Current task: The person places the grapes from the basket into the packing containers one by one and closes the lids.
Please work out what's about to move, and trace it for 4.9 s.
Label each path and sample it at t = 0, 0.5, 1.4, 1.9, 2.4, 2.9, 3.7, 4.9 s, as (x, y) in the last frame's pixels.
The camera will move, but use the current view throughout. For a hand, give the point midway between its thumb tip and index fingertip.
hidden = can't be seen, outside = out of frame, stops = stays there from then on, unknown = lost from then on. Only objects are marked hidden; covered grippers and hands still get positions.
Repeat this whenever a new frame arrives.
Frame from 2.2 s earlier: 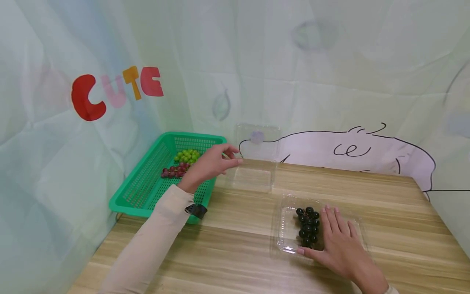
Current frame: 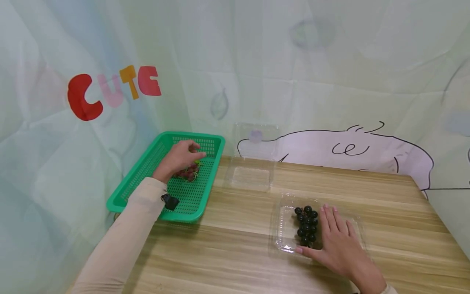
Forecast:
left hand: (195, 151) (191, 152) (185, 161) (183, 166) (179, 171) (176, 174) stops

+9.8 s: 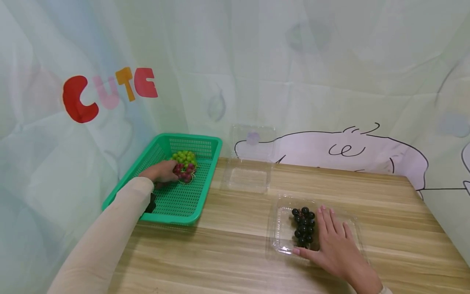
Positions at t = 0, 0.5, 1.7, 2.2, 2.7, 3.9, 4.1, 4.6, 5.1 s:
bunch of red grapes: (181, 171) (181, 170) (177, 168) (175, 166) (176, 163) (180, 159) (182, 159) (186, 158) (191, 158)
left hand: (171, 173) (173, 169) (169, 166) (169, 165) (169, 165) (176, 162) (179, 163) (181, 161) (187, 161)

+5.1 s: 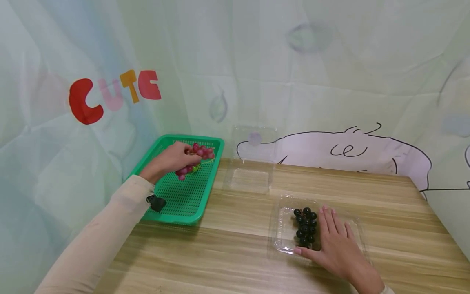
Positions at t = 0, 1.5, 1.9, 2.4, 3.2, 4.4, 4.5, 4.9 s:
bunch of red grapes: (194, 158) (216, 160) (223, 163) (231, 170) (243, 180) (258, 197) (260, 199) (264, 202)
left hand: (190, 161) (214, 162) (222, 165) (228, 170) (241, 178) (256, 195) (257, 197) (262, 199)

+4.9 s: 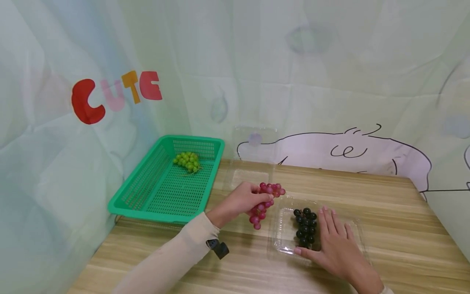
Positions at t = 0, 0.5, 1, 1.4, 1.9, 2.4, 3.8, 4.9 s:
bunch of red grapes: (264, 202) (271, 203) (279, 206) (283, 208) (287, 211) (288, 213) (292, 220) (292, 227)
left hand: (262, 199) (269, 201) (276, 203) (279, 205) (282, 208) (283, 211) (291, 221) (288, 223)

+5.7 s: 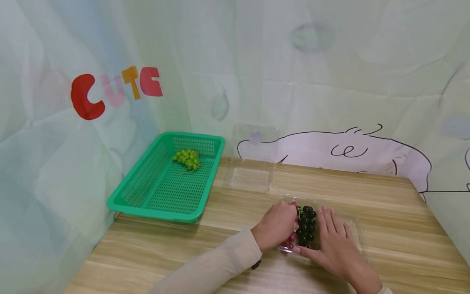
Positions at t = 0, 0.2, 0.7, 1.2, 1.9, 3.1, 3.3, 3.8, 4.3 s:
left hand: (286, 224) (286, 225) (286, 221) (285, 221) (284, 223) (282, 221) (283, 221) (282, 219) (277, 214)

